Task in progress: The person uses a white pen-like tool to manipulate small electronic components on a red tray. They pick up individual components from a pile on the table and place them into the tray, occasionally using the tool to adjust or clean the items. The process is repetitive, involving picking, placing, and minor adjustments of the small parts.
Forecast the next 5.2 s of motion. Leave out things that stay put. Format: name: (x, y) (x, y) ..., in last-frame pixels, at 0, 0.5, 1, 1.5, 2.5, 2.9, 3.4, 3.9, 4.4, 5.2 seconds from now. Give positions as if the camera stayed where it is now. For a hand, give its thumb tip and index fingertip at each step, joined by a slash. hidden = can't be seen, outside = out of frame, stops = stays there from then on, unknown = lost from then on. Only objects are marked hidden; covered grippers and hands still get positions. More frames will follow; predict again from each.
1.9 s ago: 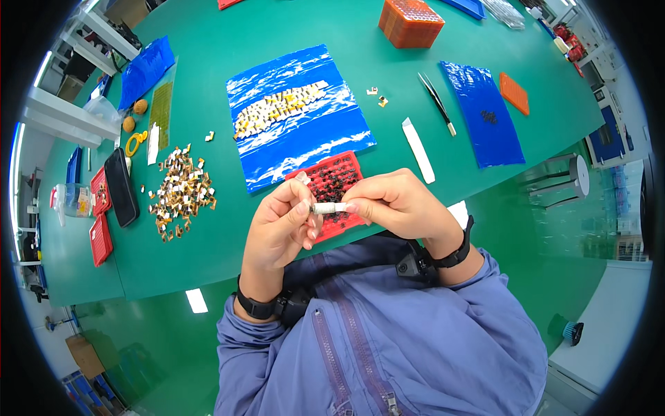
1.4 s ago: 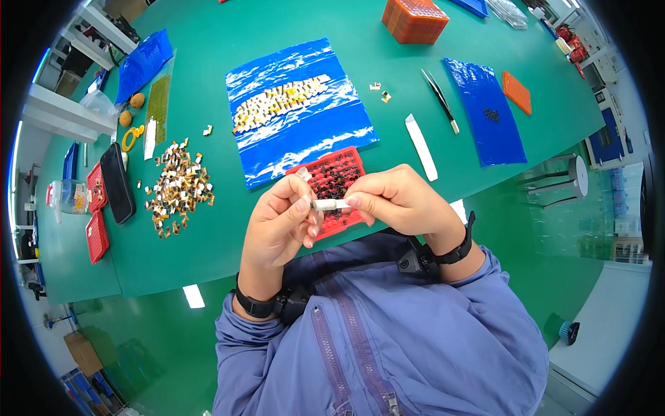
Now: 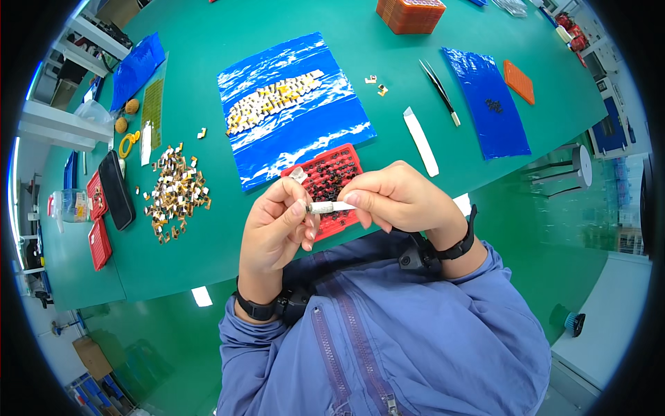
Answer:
white pen-like tool: (346, 206) (345, 202) (347, 202) (348, 198) (368, 175) (379, 170) (379, 173) (380, 172) (507, 268) (552, 308)
small gold and black electronic component: (310, 209) (312, 209) (307, 208) (307, 206) (296, 213) (338, 213) (337, 213) (338, 215) (342, 227) (347, 234)
left hand: (295, 199)/(300, 203) (298, 200)/(303, 204) (296, 198)/(301, 203) (294, 197)/(301, 201) (286, 207)/(288, 208) (343, 221)/(332, 217) (343, 221)/(329, 217) (342, 222)/(331, 219) (348, 233)/(337, 229) (355, 243)/(344, 235)
right hand: (348, 204)/(346, 207) (350, 197)/(349, 193) (347, 202)/(346, 200) (346, 201)/(350, 198) (363, 185)/(368, 177) (374, 179)/(377, 174) (372, 181)/(377, 175) (372, 182)/(377, 174) (476, 291)/(453, 284) (553, 332)/(490, 374)

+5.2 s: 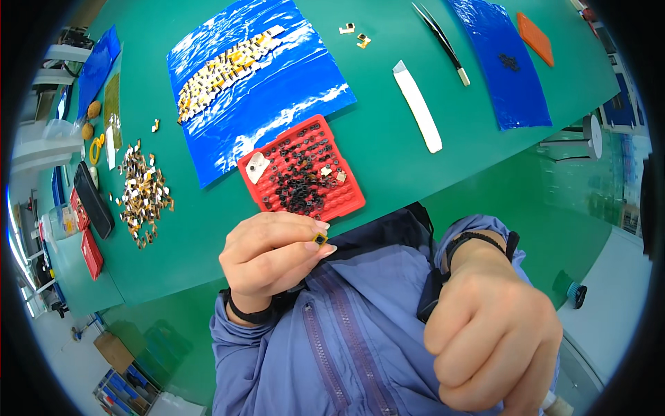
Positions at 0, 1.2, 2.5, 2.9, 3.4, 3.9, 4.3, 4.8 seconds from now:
white pen-like tool: (551, 404) (439, 159) hidden hidden hidden hidden outside (450, 407)
small gold and black electronic component: (320, 239) (234, 62) hidden hidden hidden hidden hidden hidden
left hand: (333, 246)/(314, 245) (253, 67)/(244, 64) (164, 122)/(152, 100) (165, 162)/(151, 144) (159, 187)/(151, 175) (160, 195)/(153, 183) (161, 203)/(156, 194) (146, 210)/(143, 204)
right hand: outside (410, 174)/(377, 164) unknown

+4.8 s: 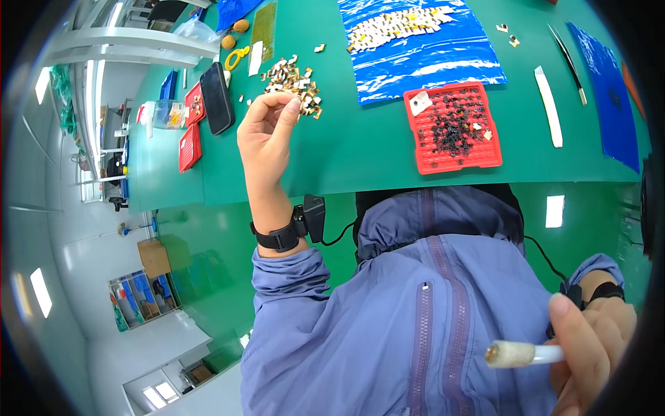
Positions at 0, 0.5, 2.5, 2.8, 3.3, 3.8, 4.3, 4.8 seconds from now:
white pen-like tool: (545, 355) (564, 227) (562, 367) (582, 237) (538, 154) (501, 125) (506, 126) (472, 142)
small gold and black electronic component: hidden hidden hidden hidden (292, 68) (355, 103) (410, 118) (421, 135)
left hand: (296, 103)/(294, 98) (294, 84)/(287, 75) (298, 70)/(292, 62) (302, 81)/(298, 76) (287, 71)/(284, 72) (344, 100)/(354, 91) (408, 122)/(410, 105) (408, 128)/(413, 131)
right hand: (566, 367)/(581, 379) (572, 239)/(572, 204) unknown

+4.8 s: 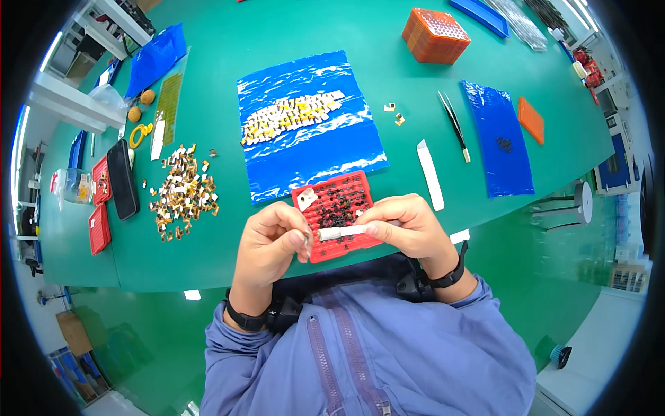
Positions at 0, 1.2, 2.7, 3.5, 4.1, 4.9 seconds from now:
white pen-like tool: (355, 230) (367, 238) (364, 232) (365, 227) (375, 195) (394, 201)
small gold and black electronic component: (309, 237) (331, 250) (333, 238) (328, 233) (340, 234) (348, 245)
left hand: (297, 234)/(301, 233) (324, 245)/(323, 244) (327, 236)/(325, 232) (319, 228)/(318, 228) (331, 237)/(329, 237) (336, 252)/(343, 252)
right hand: (365, 228)/(359, 225) (370, 237)/(364, 234) (369, 223)/(361, 223) (366, 231)/(363, 220) (374, 201)/(372, 195) (391, 206)/(390, 198)

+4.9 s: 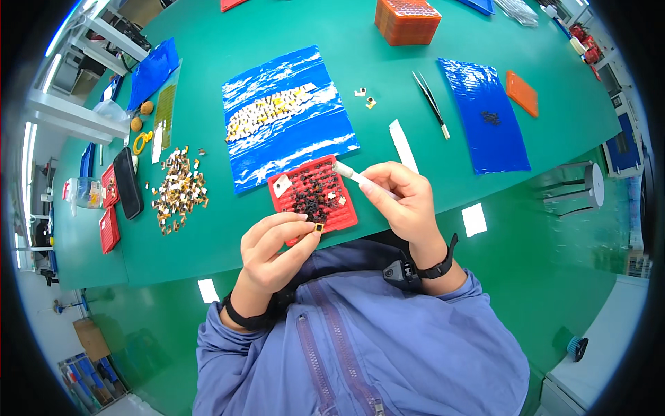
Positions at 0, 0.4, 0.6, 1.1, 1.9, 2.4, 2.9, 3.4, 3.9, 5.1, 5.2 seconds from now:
white pen-like tool: (365, 182) (365, 182) (362, 183) (363, 182) (363, 181) (350, 188) (342, 206) (321, 222) (321, 227) stops
small gold and black electronic component: (319, 227) (262, 137) (296, 100) (287, 101) hidden hidden hidden hidden hidden hidden hidden
small gold and black electronic component: hidden hidden hidden hidden hidden (192, 166) (270, 212) (280, 231) (281, 232) (287, 229) (288, 229)
left hand: (310, 235)/(312, 234) (287, 141)/(281, 138) (295, 106)/(287, 105) (302, 103)/(293, 100) (194, 170)/(189, 170) (191, 169)/(184, 171) (259, 210)/(261, 204) (270, 227)/(271, 224) (273, 230)/(276, 229) (279, 222)/(281, 224) (278, 221)/(282, 224)
right hand: (362, 187)/(362, 179) (365, 186)/(362, 180) (363, 188)/(360, 182) (363, 188)/(360, 182) (365, 183)/(362, 179) (356, 189)/(348, 184) (348, 208)/(344, 198) (327, 220)/(324, 216) (327, 231)/(325, 226) stops

